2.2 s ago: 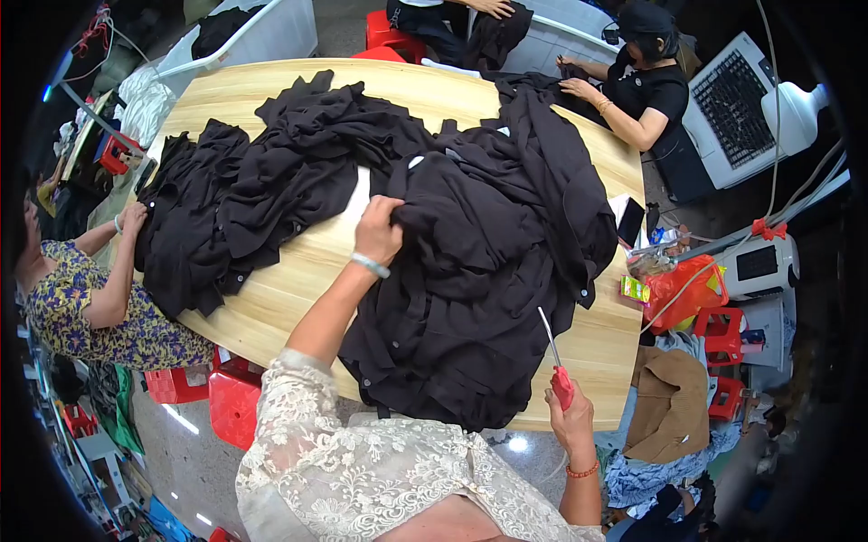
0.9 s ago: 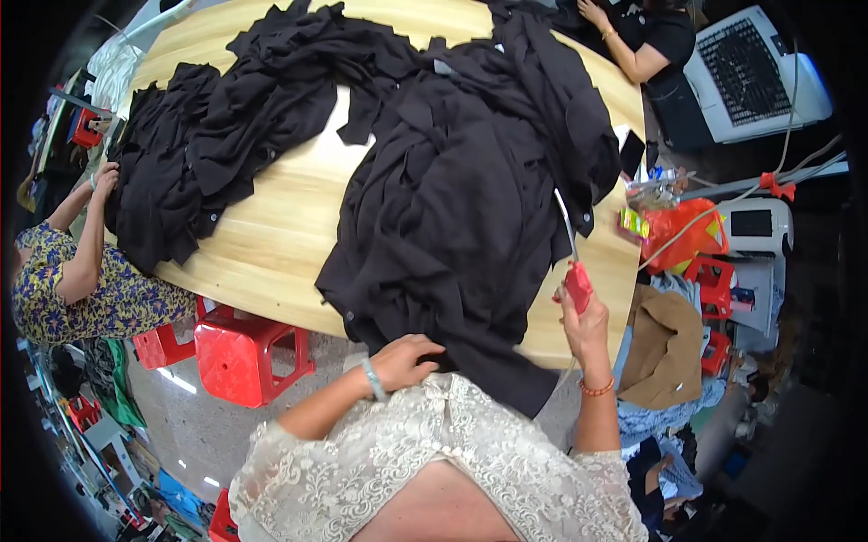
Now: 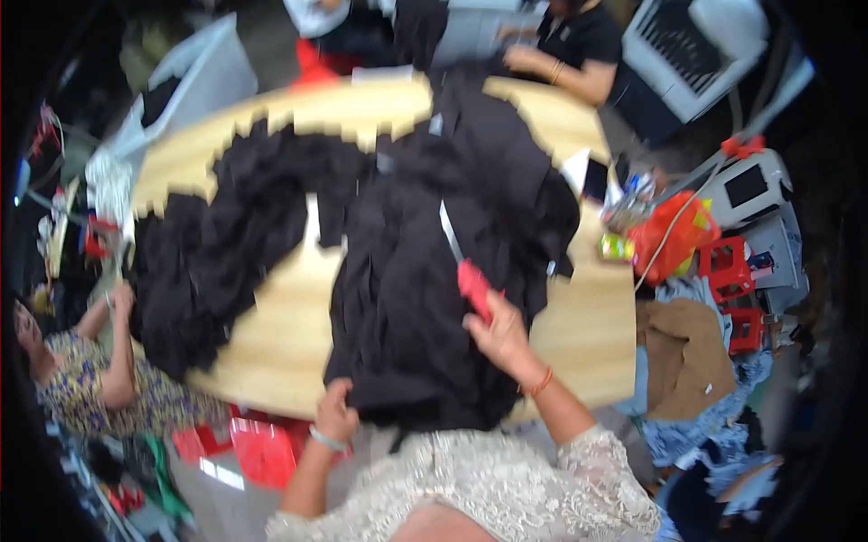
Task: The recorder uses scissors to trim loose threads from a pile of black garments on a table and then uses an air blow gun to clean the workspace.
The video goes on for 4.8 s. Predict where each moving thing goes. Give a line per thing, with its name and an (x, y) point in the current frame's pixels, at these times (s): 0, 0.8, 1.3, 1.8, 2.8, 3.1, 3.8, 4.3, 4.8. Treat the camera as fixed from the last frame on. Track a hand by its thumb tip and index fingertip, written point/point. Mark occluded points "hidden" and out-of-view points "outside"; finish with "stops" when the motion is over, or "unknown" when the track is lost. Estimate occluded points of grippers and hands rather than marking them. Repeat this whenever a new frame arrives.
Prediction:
red air blow gun: (471, 282) (584, 320) (557, 313) (438, 378) (515, 351) (533, 347) (522, 360) (490, 365) (506, 382)
black buttoned shirt: (414, 305) (447, 327) (433, 279) (419, 286) (453, 311) (449, 305) stops
left hand: (347, 405)/(350, 384) (367, 473)/(367, 464) (387, 229)/(387, 242) (334, 253)/(337, 252) (381, 322)/(375, 309) (387, 350)/(381, 340) (406, 311)/(409, 315) (399, 321)/(407, 328) (417, 370)/(415, 371)
right hand: (469, 319)/(480, 298) (573, 350)/(575, 335) (526, 354)/(551, 312) (457, 396)/(455, 386) (495, 393)/(517, 360) (528, 380)/(534, 357) (527, 372)/(529, 355) (498, 379)/(504, 366) (516, 392)/(516, 378)

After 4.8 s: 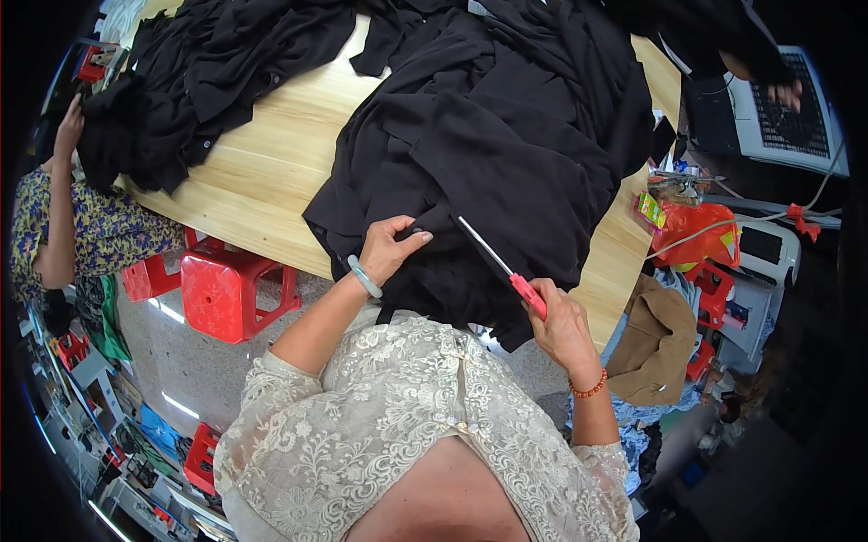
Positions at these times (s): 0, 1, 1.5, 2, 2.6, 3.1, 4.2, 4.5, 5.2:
red air blow gun: (523, 289) (503, 313) (501, 318) (473, 175) outside (551, 206) (506, 297) (497, 305) hidden
black buttoned shirt: (488, 176) (492, 182) (502, 171) (487, 166) outside (281, 24) stops
black buttoned shirt: hidden hidden hidden hidden (453, 173) (453, 173) (465, 153) (470, 151) (473, 146)
left hand: (428, 238)/(423, 238) (426, 247)/(418, 244) (423, 170)/(430, 167) (310, 174)/(284, 122) (176, 74)/(175, 64) (384, 228)/(377, 208) (407, 234)/(402, 233) (403, 227)/(400, 225) (434, 169)/(401, 137)
right hand: (530, 303)/(536, 288) (507, 334)/(516, 319) (505, 335)/(514, 323) (534, 288)/(533, 273) outside (541, 219)/(556, 225) (506, 320)/(518, 310) (501, 323)/(511, 313) unknown

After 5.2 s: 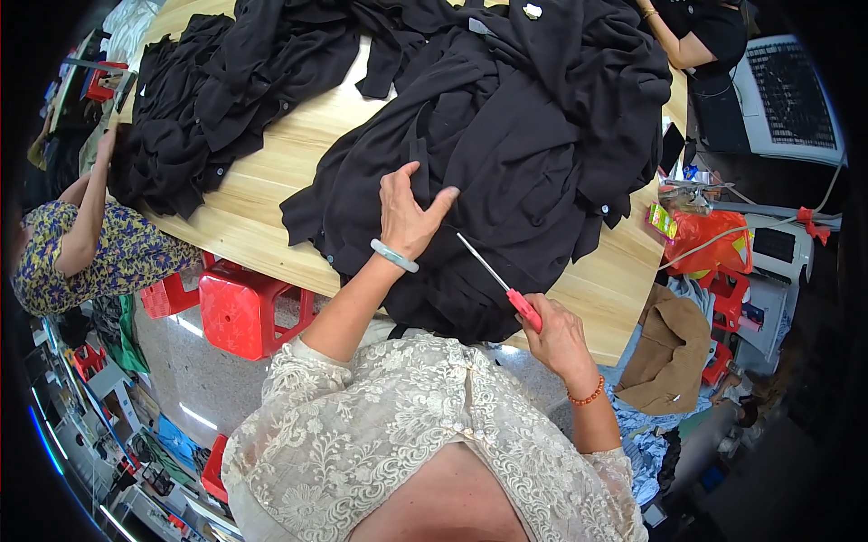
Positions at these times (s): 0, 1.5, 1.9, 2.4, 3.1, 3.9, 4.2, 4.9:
red air blow gun: hidden (534, 201) (521, 209) (512, 208) (491, 231) (559, 220) (564, 310) (544, 330)
black buttoned shirt: (481, 169) (351, 118) (298, 136) (291, 57) stops
black buttoned shirt: hidden hidden (355, 154) (355, 154) (355, 154) (414, 178) stops
left hand: (444, 195)/(410, 162) (111, 244)/(133, 173) (158, 29)/(171, 8) unknown

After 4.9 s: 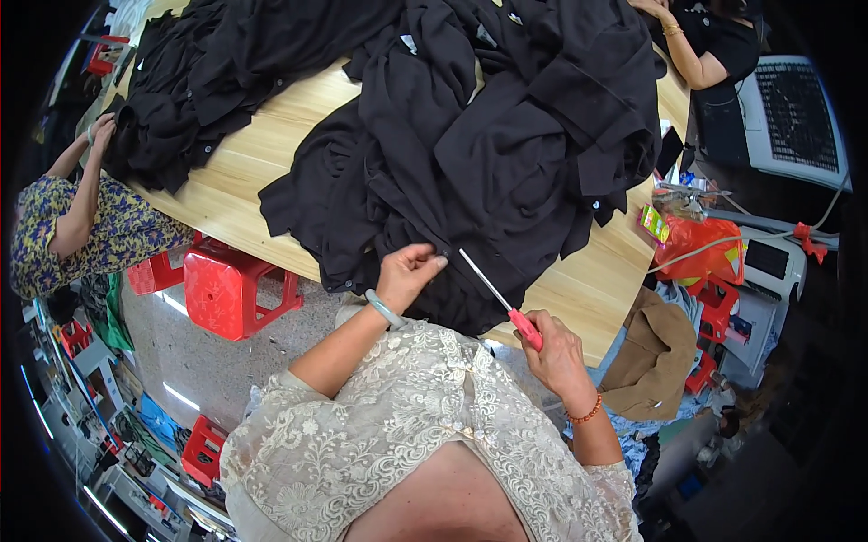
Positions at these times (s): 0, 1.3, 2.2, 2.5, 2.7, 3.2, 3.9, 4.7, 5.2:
red air blow gun: (522, 325) (496, 297) (521, 263) (528, 239) (490, 220) (447, 212) (374, 212) (362, 254) (380, 217)
black buttoned shirt: (400, 156) (387, 140) (381, 119) (324, 26) (341, 49) (344, 90) (339, 101) (327, 95) (345, 90)
left hand: (434, 254)/(435, 252) (368, 210)/(384, 191) (407, 164)/(423, 174) outside (153, 19)/(162, 17) (293, 214)/(285, 194) (294, 222)/(293, 229) (287, 221)/(287, 227) (307, 223)/(299, 216)
right hand: (524, 337)/(531, 321) (503, 310)/(505, 292) (510, 272)/(517, 254) (512, 247)/(518, 233) (481, 228)/(487, 214) (433, 219)/(451, 220) (377, 228)/(393, 225) (368, 264)/(386, 251) (377, 230)/(401, 225)

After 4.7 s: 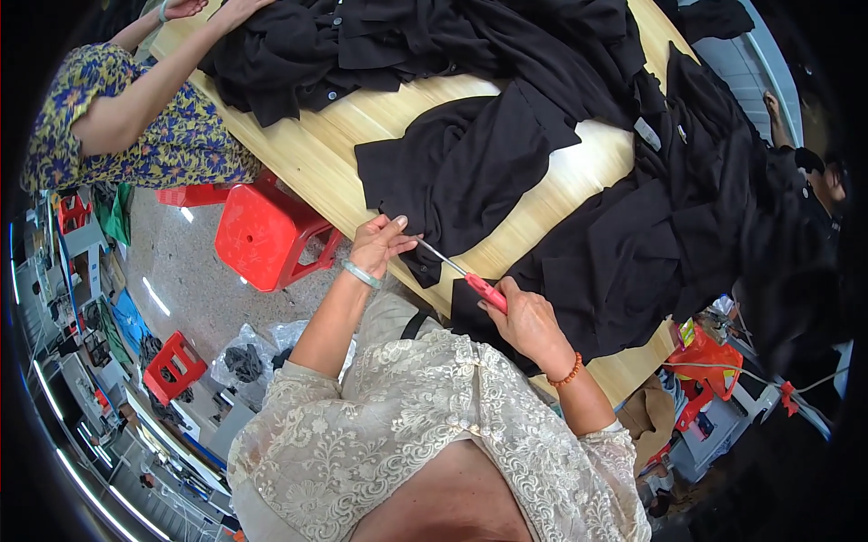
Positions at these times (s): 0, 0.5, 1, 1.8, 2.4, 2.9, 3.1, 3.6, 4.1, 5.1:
red air blow gun: (483, 289) (511, 260) (514, 270) (515, 296) (523, 328) (536, 299) (523, 289) hidden hidden (649, 355)
black buttoned shirt: (509, 115) (513, 110) (516, 107) (514, 106) (520, 102) (538, 104) (565, 102) (519, 91) (540, 14) outside
pile of black garments: (644, 237) (644, 237) (644, 237) (644, 237) (644, 237) (644, 237) (644, 237) (644, 237) (644, 237) (661, 251)
left hand: (402, 215)/(399, 220) (411, 218)/(401, 204) (427, 203)/(421, 184) (407, 265)/(400, 257) (427, 270)/(428, 239) (429, 321)/(449, 301) (297, 440)/(297, 435) (184, 392)/(190, 410) (172, 125)/(170, 90) (572, 291)/(563, 231)
right hand: (487, 301)/(507, 295) (506, 273)/(527, 275) (511, 280)/(523, 274) (515, 309)/(526, 298) (520, 341)/(537, 335) (532, 316)/(544, 310) (512, 302)/(514, 290) (462, 255)/(466, 241) (691, 77)/(694, 51) (645, 348)/(639, 353)

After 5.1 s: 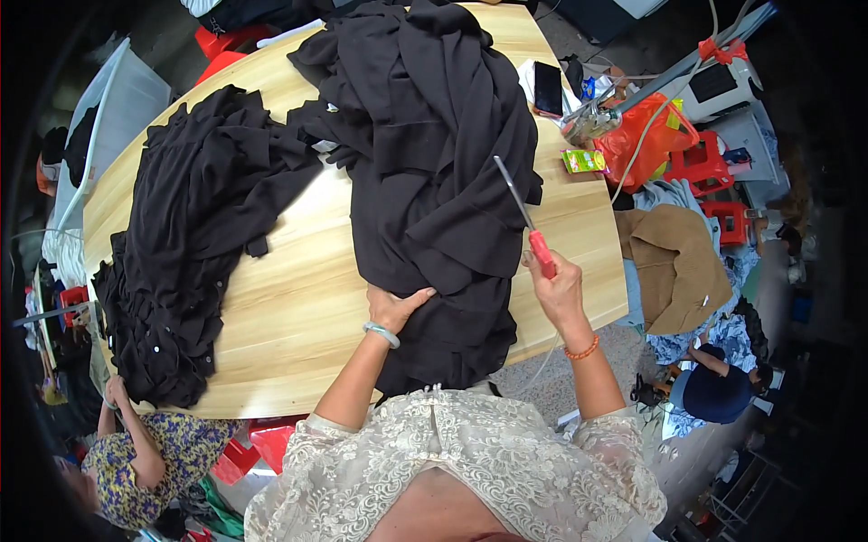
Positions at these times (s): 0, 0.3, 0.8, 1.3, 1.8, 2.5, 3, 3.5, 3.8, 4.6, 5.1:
red air blow gun: (540, 249) (416, 241) (491, 193) (438, 300) (491, 228) hidden hidden (491, 330) (542, 348) (535, 258) (527, 202)
pile of black garments: (434, 183) (437, 174) (418, 193) (382, 224) (379, 209) (408, 191) (454, 240) (399, 261) (382, 276) (385, 252) (366, 252)
left hand: (430, 293)/(389, 262) (446, 333)/(378, 298) (395, 329)/(352, 293) (296, 367)/(268, 336) (323, 182)/(293, 184) (500, 148)/(440, 119) (595, 319)/(546, 214) (392, 349)/(369, 310) (363, 355)/(318, 319) (316, 336)/(273, 333) (382, 367)/(326, 352)
right hand: (523, 254)/(531, 258) (418, 293)/(437, 238) (497, 216)/(498, 195) (452, 315)/(451, 303) (472, 254)/(483, 242) (497, 196)/(478, 192) (569, 284)/(554, 272) (457, 343)/(455, 330) (520, 365)/(515, 362) (474, 261)/(473, 240) (505, 214)/(503, 214)

